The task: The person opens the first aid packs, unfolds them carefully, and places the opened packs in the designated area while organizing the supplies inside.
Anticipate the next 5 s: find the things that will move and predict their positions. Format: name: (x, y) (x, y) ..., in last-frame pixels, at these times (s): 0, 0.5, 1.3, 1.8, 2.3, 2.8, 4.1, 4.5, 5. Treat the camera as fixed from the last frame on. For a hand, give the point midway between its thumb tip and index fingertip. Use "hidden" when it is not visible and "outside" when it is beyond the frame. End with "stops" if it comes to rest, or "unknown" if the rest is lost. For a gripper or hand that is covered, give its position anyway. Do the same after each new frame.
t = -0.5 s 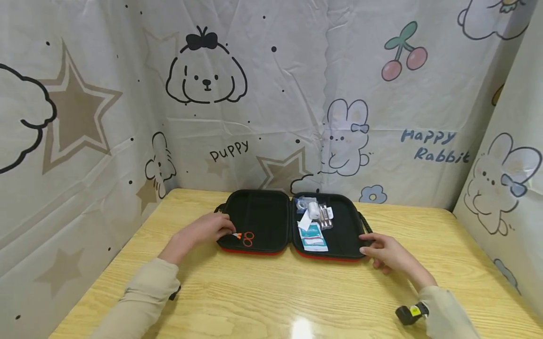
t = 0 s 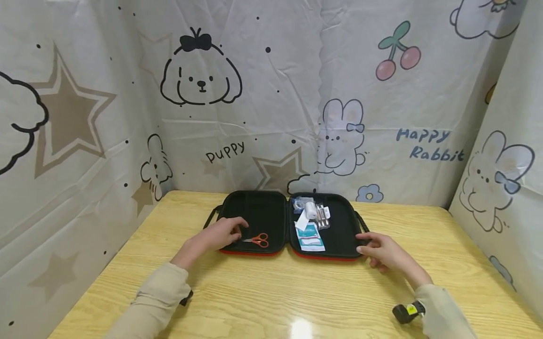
white adhesive bandage strip: (302, 220) (302, 220) (302, 220) (302, 220) (303, 221) (303, 219) (273, 207) (258, 207) (240, 213)
left hand: (245, 229) (245, 224) (280, 214) (295, 215) (302, 221) (302, 221) (263, 204) (249, 206) (232, 212)

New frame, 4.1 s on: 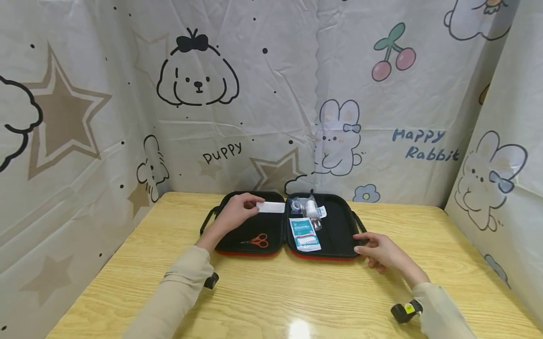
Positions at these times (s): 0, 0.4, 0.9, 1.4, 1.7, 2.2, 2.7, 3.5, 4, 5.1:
white adhesive bandage strip: (271, 207) (256, 208) (238, 214) (223, 221) (223, 227) (233, 229) (248, 230) (252, 232) (258, 232) (258, 232)
left hand: (261, 204) (246, 207) (230, 213) (216, 219) (215, 224) (225, 227) (239, 224) (240, 226) (242, 222) (290, 202)

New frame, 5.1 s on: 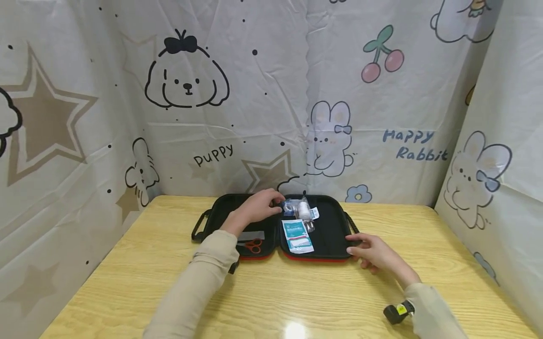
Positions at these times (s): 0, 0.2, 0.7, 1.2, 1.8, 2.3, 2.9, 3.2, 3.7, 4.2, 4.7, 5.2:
wrapped white gauze roll: (304, 210) (304, 210) (303, 208) (304, 209) (291, 193) (267, 193) (239, 200) (226, 203) (218, 216) (224, 222) (226, 221) (233, 220)
left hand: (282, 204) (288, 202) (306, 205) (307, 208) (291, 189) (268, 190) (239, 197) (228, 201) (222, 213) (229, 217) (227, 220) (235, 217)

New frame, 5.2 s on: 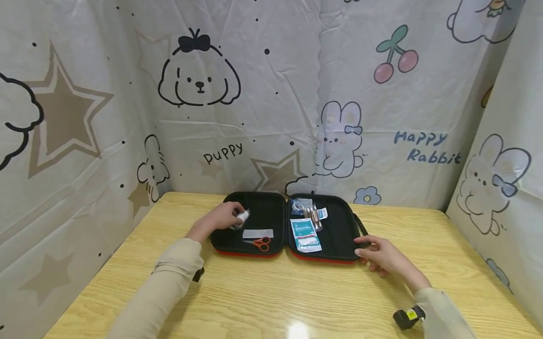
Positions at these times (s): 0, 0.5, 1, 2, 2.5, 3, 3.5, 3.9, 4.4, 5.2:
wrapped white gauze roll: (241, 218) (244, 220) (245, 223) (256, 220) (264, 222) stops
left hand: (243, 215) (242, 215) (249, 217) (247, 206) (251, 203) (261, 196) (281, 192) (292, 191) (299, 196) (297, 200)

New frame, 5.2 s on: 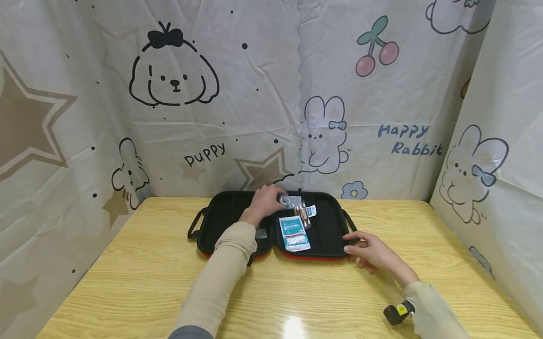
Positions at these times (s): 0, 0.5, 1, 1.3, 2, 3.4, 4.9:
small bluish tape roll: (284, 201) (272, 192) (249, 194) (238, 197) (218, 211) (238, 217) (246, 215)
left hand: (284, 199) (271, 190) (249, 191) (238, 196) (219, 209) (233, 207) (247, 199)

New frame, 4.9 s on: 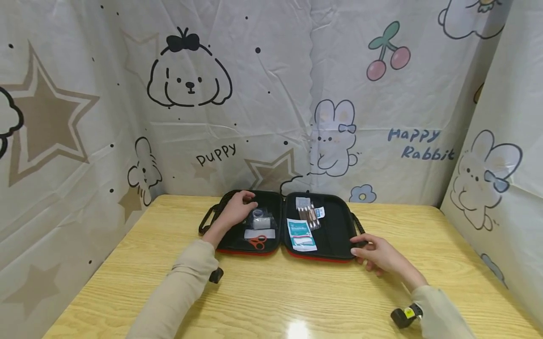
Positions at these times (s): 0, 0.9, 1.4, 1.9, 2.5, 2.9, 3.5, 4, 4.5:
teal and white wipe packets: (301, 235) (301, 235) (301, 235) (301, 235) (301, 235) (301, 237) (304, 233) (311, 225) (327, 216)
left hand: (256, 198) (286, 218) stops
right hand: (348, 243) (348, 243) (336, 222) (317, 214) (302, 217) (300, 226) (309, 217) (321, 208) (340, 201)

